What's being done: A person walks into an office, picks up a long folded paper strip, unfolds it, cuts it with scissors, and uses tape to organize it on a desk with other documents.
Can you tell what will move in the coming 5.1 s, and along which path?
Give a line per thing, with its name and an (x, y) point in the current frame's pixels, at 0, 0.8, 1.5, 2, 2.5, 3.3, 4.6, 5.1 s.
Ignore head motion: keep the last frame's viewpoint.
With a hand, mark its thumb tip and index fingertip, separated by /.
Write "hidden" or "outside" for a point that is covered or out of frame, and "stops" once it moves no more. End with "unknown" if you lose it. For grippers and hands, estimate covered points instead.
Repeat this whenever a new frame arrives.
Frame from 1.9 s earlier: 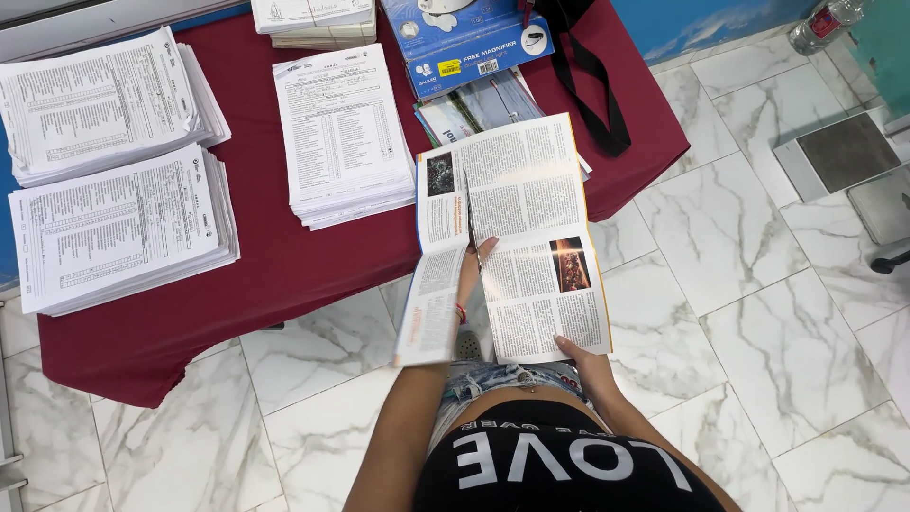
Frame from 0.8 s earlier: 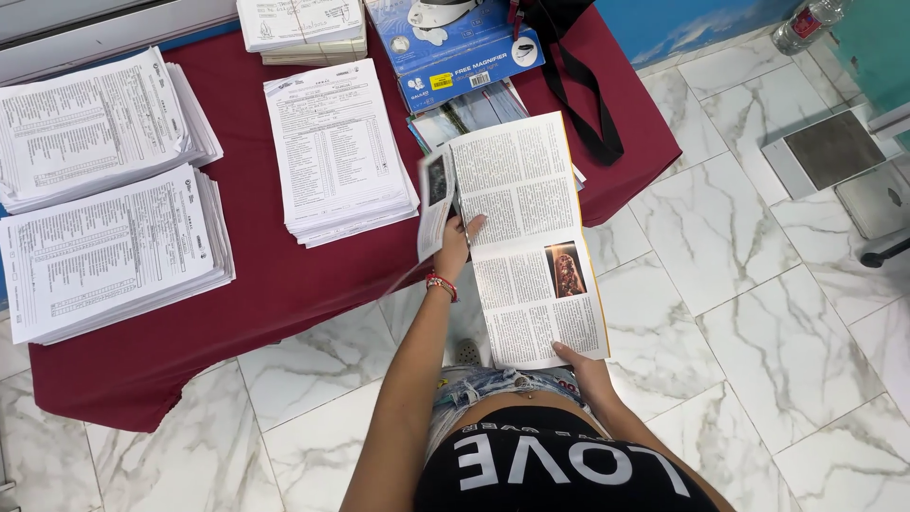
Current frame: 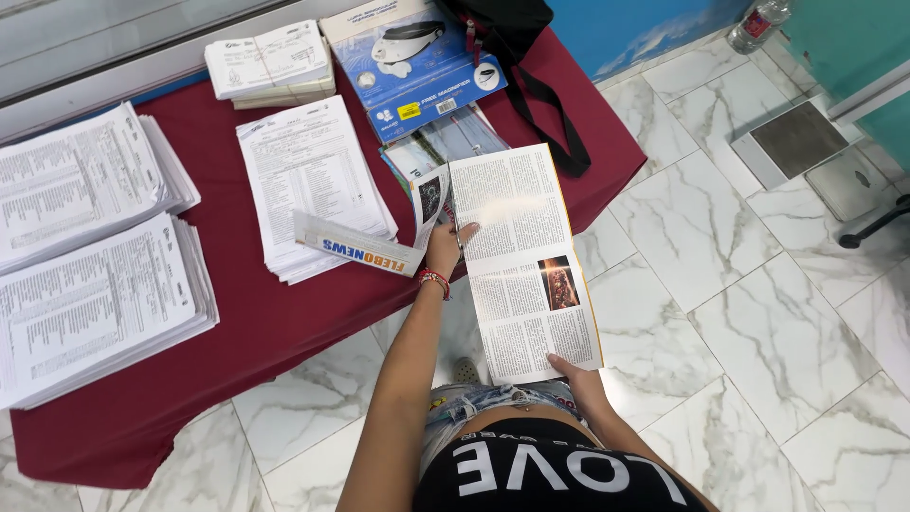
metal scissors: (456, 222) (440, 291) (321, 313) (270, 279) (271, 289) hidden hidden hidden
magazine page with reddish photo: (523, 265) (532, 189) stops
paper strip with dark photo and orange heading: (391, 245) (395, 247) (396, 258) (417, 222) (431, 210) hidden hidden hidden
left hand: (479, 223)/(469, 238) (464, 306)/(445, 301) (360, 323)/(336, 325) (277, 317)/(259, 300) (268, 335)/(279, 327) outside outside outside
right hand: (537, 353)/(559, 348) (519, 262)/(506, 285) (407, 296)/(395, 260) (443, 209)/(421, 211) (416, 242)/(385, 229) outside unknown

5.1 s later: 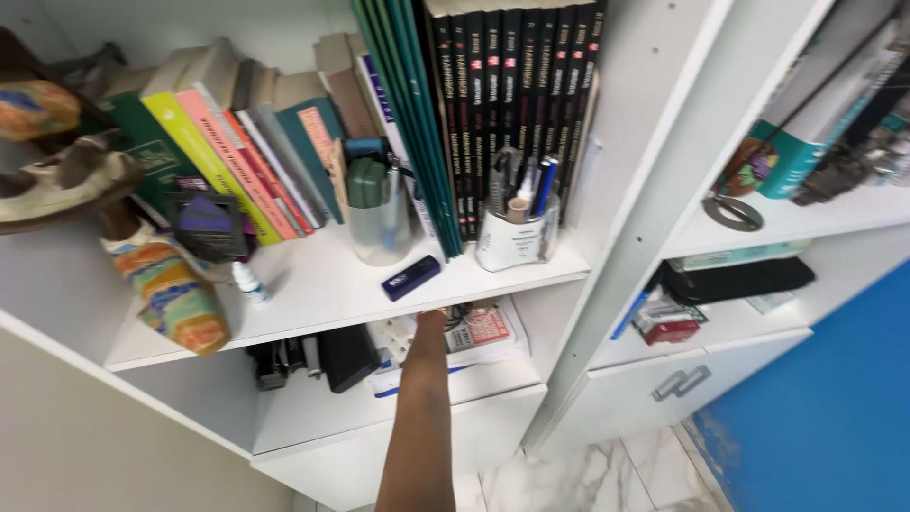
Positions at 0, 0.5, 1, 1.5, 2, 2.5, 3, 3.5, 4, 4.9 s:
left hand: (418, 286)/(420, 283) (558, 505)/(556, 491) outside unknown

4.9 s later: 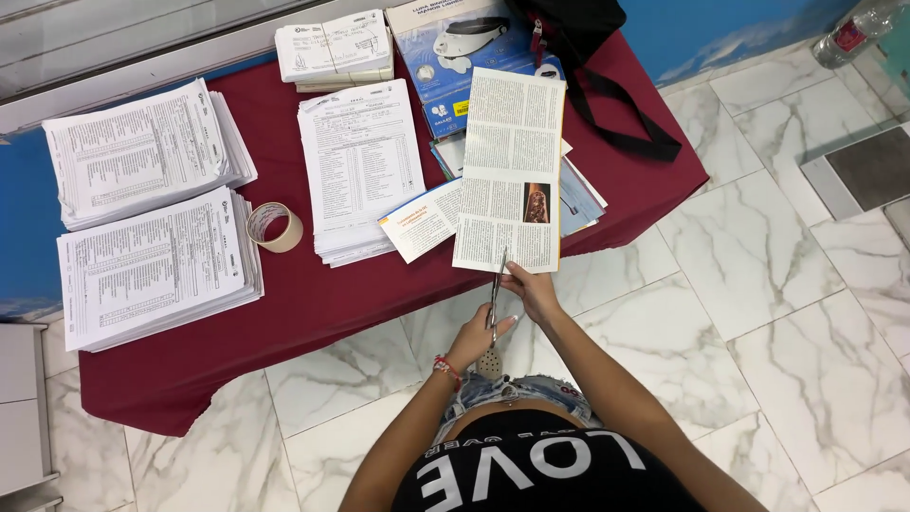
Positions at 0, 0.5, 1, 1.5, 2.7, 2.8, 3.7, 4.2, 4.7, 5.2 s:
metal scissors: (496, 292) (501, 291) (495, 289) (488, 284) (480, 281) (479, 277) (480, 266) (479, 245) (476, 234) (471, 230)
magazine page with reddish photo: (512, 171) (510, 176) (498, 177) (489, 181) (477, 201) (474, 204) (474, 214) (476, 217) (481, 231) (489, 225)
left hand: (520, 315)/(493, 305) (523, 314)/(499, 305) (516, 313)/(501, 316) (508, 306)/(497, 312) (505, 282)/(488, 294) (506, 280)/(487, 290) (506, 288)/(479, 275) (513, 279)/(494, 268) (507, 267)/(488, 265) (495, 238)/(479, 254)
right hand: (505, 258)/(509, 262) (504, 270)/(509, 273) (499, 274)/(504, 274) (492, 277)/(496, 277) (484, 297)/(493, 294) (482, 300)/(492, 299) (482, 312)/(495, 311) (486, 316)/(499, 315) (493, 325)/(506, 323) (496, 328)/(509, 325)

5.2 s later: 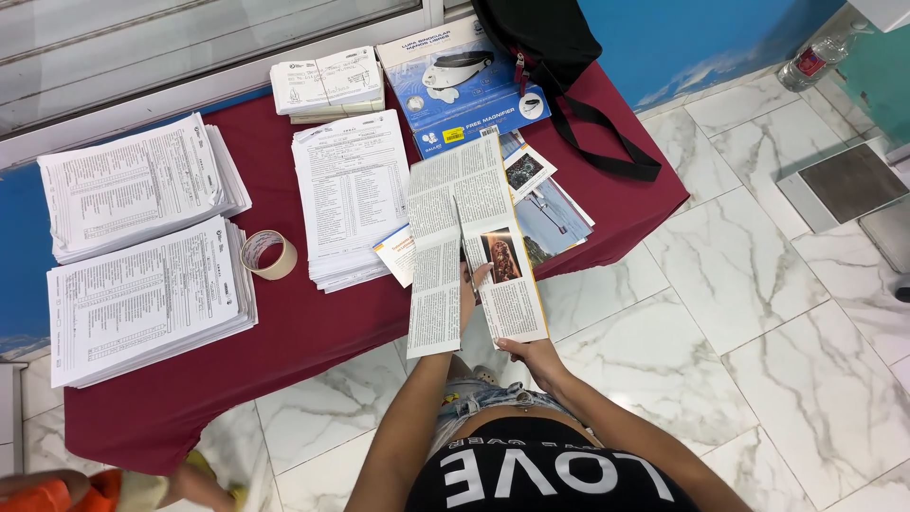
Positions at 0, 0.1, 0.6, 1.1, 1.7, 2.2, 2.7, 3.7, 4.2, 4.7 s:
metal scissors: (464, 245) (463, 240) (459, 239) (466, 232) (467, 224) (468, 222) (465, 213) (476, 207) (533, 191) (384, 193)
magazine page with reddish photo: (481, 242) (480, 240) (481, 241) (489, 240) (504, 247) (506, 249) (507, 251) (509, 260) (560, 253) (539, 211)
left hand: (487, 251)/(472, 267) (482, 243)/(468, 264) (479, 240)/(450, 234) (494, 239)/(481, 245) (492, 236)/(484, 240) (478, 228)/(464, 225) (490, 221)/(480, 232) (507, 211)/(495, 224) (545, 212)/(533, 221) (405, 227)/(394, 218)
right hand: (491, 340)/(503, 338) (492, 339)/(502, 336) (494, 345)/(504, 343) (498, 347)/(509, 348) (508, 354)/(518, 353) (507, 355)/(518, 355) (510, 358)/(520, 359) (510, 365)/(520, 363) (529, 336)/(539, 342) (501, 283)/(503, 290)

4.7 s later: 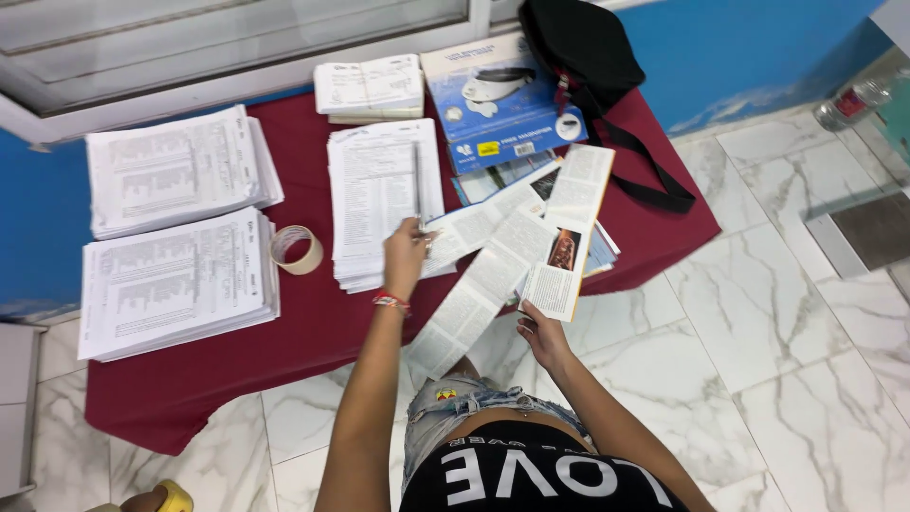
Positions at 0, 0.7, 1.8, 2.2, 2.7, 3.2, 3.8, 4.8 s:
metal scissors: (418, 199) (320, 240) (305, 242) stops
paper strip with dark photo and orange heading: (491, 216) (491, 216) (481, 211) (470, 207) (462, 201) (432, 197) (452, 199) (439, 204)
text-only paper strip: (481, 293) (432, 290) (326, 282) (333, 280) (357, 292) (324, 284) (304, 286) (238, 300)
roll of masking tape: (296, 249) (296, 249) (296, 249) (296, 249) (296, 249) (296, 249) (296, 249) (319, 235)
left hand: (433, 234)/(423, 223) (326, 269)/(324, 269) (350, 282)/(351, 279) (369, 274)/(365, 274) (372, 301)/(374, 295) (385, 267)/(385, 260) (382, 239)/(382, 232) (296, 228)/(301, 229)
right hand: (522, 299)/(523, 306) (472, 312)/(476, 314) (467, 246)/(467, 254) (469, 243)/(464, 253) (451, 247)/(462, 243) (433, 244)/(444, 240) (442, 240)/(442, 257) (331, 264)/(322, 240)

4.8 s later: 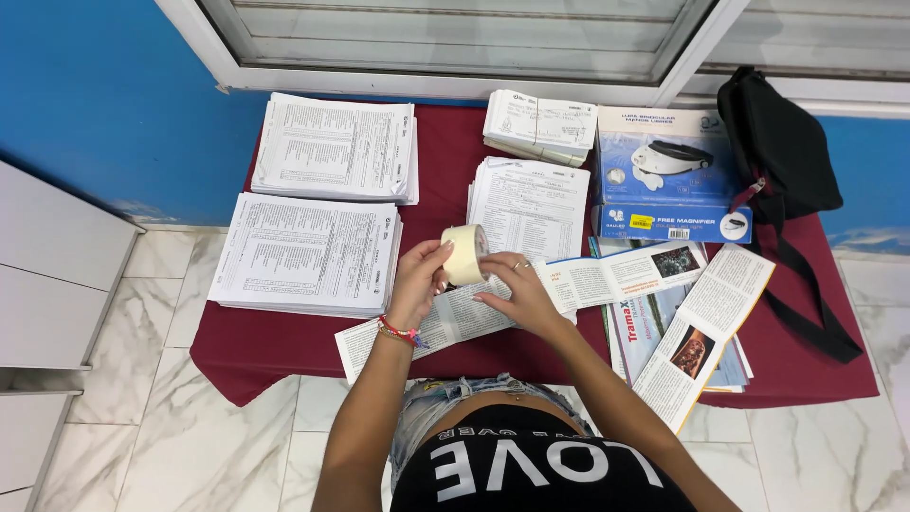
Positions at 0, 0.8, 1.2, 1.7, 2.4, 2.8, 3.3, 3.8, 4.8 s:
roll of masking tape: (464, 255) (505, 270) (510, 306) (528, 312) (527, 323) (540, 324) (570, 346) (589, 337) (699, 391)
piece of masking tape: hidden hidden hidden hidden hidden hidden hidden (533, 358) (540, 287)
left hand: (452, 244)/(451, 244) (505, 282)/(496, 278) (503, 274)/(498, 274) (519, 295)/(520, 297) (506, 284)/(505, 261) (520, 324)/(541, 317) (496, 278)/(495, 251) (544, 340)/(552, 324) (535, 291)/(551, 264)
right hand: (476, 292)/(478, 266) (508, 305)/(505, 297) (508, 322)/(521, 314) (510, 318)/(523, 321) (522, 351)/(545, 300) (526, 330)/(553, 285) (561, 329)/(556, 321) (563, 342)/(560, 336) (660, 376)/(649, 340)

